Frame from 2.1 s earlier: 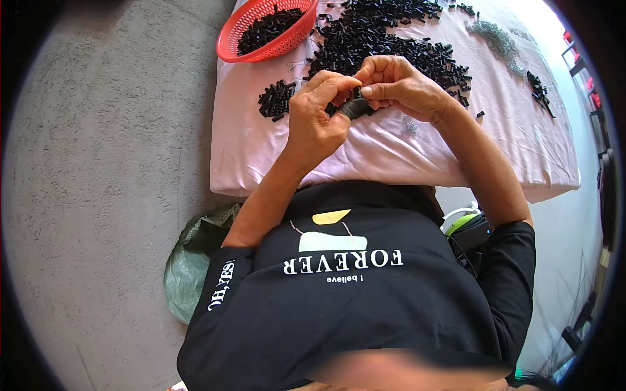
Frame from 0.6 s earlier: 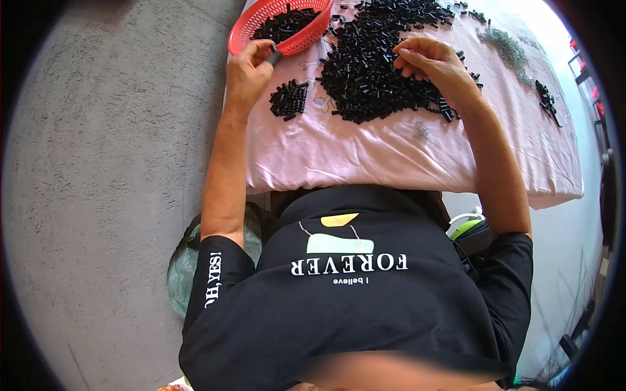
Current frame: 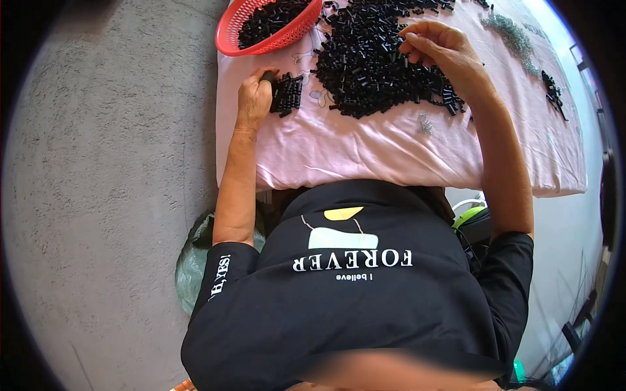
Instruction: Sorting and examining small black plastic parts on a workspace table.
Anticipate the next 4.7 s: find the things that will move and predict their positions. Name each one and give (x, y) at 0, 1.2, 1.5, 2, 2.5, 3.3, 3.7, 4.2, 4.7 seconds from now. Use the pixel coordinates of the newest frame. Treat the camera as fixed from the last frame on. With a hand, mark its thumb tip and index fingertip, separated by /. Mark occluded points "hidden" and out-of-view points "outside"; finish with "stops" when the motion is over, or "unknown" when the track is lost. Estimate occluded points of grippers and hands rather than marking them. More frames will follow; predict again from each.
small black plastic clip: hidden hidden hidden hidden hidden (410, 27) (420, 16) (415, 18) (408, 21)
left hand: (265, 78)/(274, 71) (403, 97)/(414, 87) (391, 90)/(399, 85) (430, 114)/(444, 107) (411, 96)/(429, 86) (384, 72)/(392, 64) (393, 86)/(403, 74) (401, 68)/(410, 62) (379, 64)/(388, 59)
right hand: (410, 36)/(401, 36) (424, 15)/(417, 16) (413, 23)/(407, 27) (419, 19)/(413, 21) (415, 20)/(412, 24) (417, 22)/(408, 20) (428, 12)/(420, 9) (422, 16)/(413, 10) (416, 23)/(401, 17)

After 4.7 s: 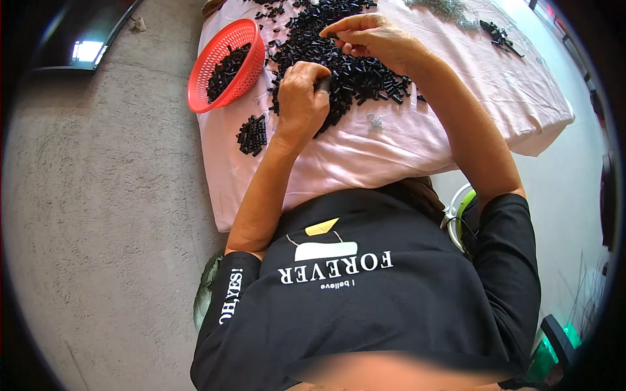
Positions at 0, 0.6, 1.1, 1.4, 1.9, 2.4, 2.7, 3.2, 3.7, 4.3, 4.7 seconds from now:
small black plastic clip: (332, 35) (329, 51) (331, 48) (329, 52) (329, 54) stops
left hand: (320, 85)/(326, 77) (312, 100)/(318, 87) (316, 99)/(322, 87) (326, 101)/(330, 92) (327, 102)/(333, 92) (328, 102)/(335, 90) (328, 105)/(336, 92) (347, 121)/(363, 108) (352, 124)/(368, 110) (351, 121)/(365, 106) (347, 122)/(363, 105)
right hand: (338, 34)/(326, 34) (330, 48)/(323, 50) (332, 45)/(327, 47) (330, 49)/(325, 49) stops

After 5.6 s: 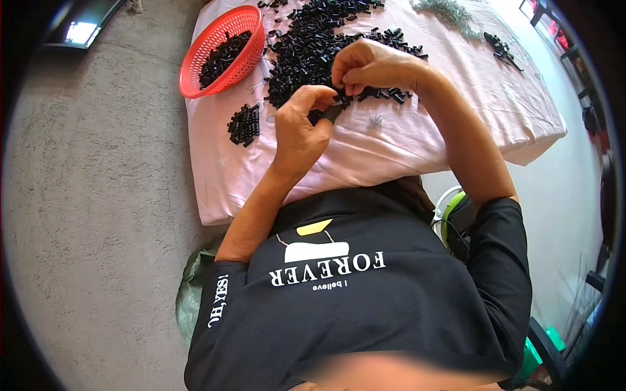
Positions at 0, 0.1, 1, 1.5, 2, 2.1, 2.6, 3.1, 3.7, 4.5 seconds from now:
small black plastic clip: (341, 91) (332, 95) (338, 95) (343, 90) (349, 84) (347, 80) (335, 80) (331, 83) (335, 66) (338, 50)
left hand: (331, 110)/(333, 93) (326, 105)/(325, 89) (338, 105)/(336, 91) (342, 106)/(338, 90) (333, 108)/(333, 87) (329, 106)/(328, 84) (323, 96)/(322, 76) (321, 97)/(319, 79) (310, 86)/(317, 76) (337, 92)/(337, 84)
right hand: (345, 82)/(341, 86) (338, 91)/(340, 94) (349, 100)/(350, 100) (360, 108)/(360, 104) (357, 84)/(349, 85) (351, 79)/(343, 79) (336, 74)/(337, 79) (337, 81)/(331, 82) (342, 62)/(333, 60) (346, 46)/(338, 44)

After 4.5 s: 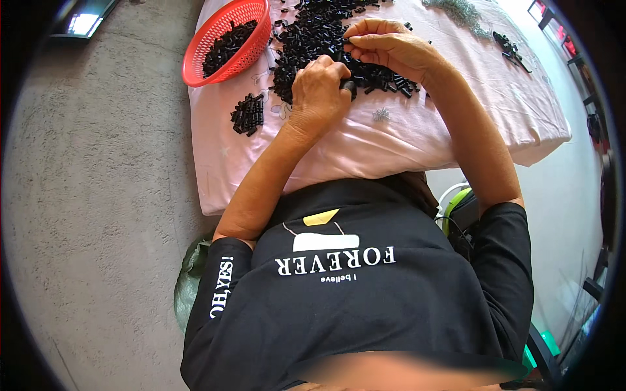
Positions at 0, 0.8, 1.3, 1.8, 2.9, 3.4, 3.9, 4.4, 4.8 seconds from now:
small black plastic clip: (347, 42) (340, 59) (337, 63) (337, 65) (333, 64) (331, 62) (332, 62) (332, 64) (331, 68)
left hand: (344, 84)/(344, 76) (320, 80)/(326, 62) (324, 76)/(326, 64) (324, 73)/(327, 66) (319, 82)/(324, 63) (316, 85)/(323, 68) (314, 84)/(321, 67) (317, 86)/(325, 72) (321, 85)/(325, 71)
right hand: (355, 38)/(347, 36) (347, 53)/(338, 54) (346, 57)/(338, 58) unknown

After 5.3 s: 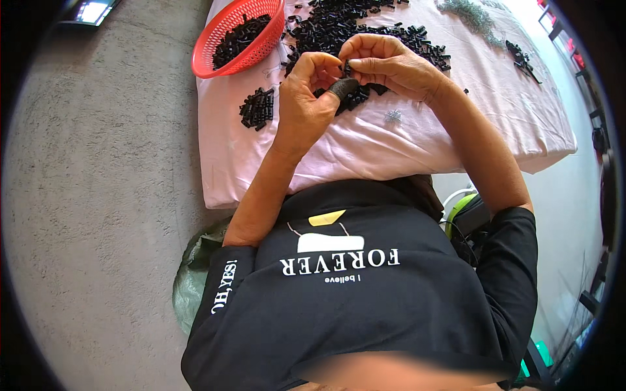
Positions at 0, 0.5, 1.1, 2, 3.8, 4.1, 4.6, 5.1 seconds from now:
left hand: (344, 86)/(340, 64) (347, 91)/(354, 62) (350, 91)/(352, 63) (343, 96)/(353, 69) (270, 101)/(275, 88) (333, 82)/(340, 76) (335, 85)/(343, 76) (340, 81)/(346, 70)
right hand: (351, 62)/(341, 59) (354, 67)/(341, 61) (354, 69)/(342, 61) (356, 74)/(344, 64) (374, 33)/(366, 35) (379, 30)/(372, 31) (368, 45)/(362, 44) (354, 72)/(356, 76)

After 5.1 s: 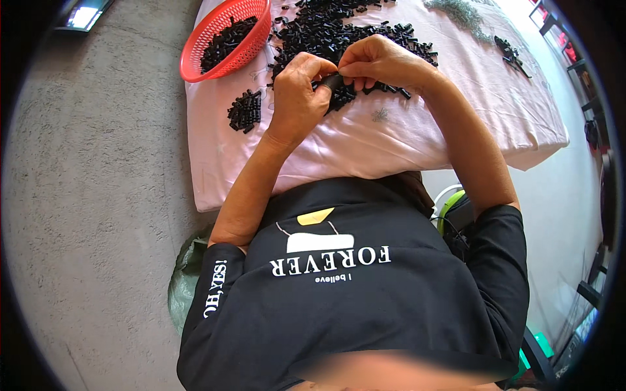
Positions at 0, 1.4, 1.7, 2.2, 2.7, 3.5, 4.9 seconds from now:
small black plastic clip: (338, 73) (356, 34) (354, 38) (352, 40) (344, 56) (345, 60) (337, 59)
left hand: (327, 81)/(332, 70) (349, 78)/(359, 69) (347, 78)/(352, 69) (347, 75)/(348, 65) (345, 68)/(338, 55) (328, 68)/(344, 54) (318, 77)/(329, 60)
right hand: (341, 72)/(342, 75) (362, 28)/(355, 27) (360, 33)/(353, 32) (358, 37)/(352, 34) (346, 51)/(341, 52) stops

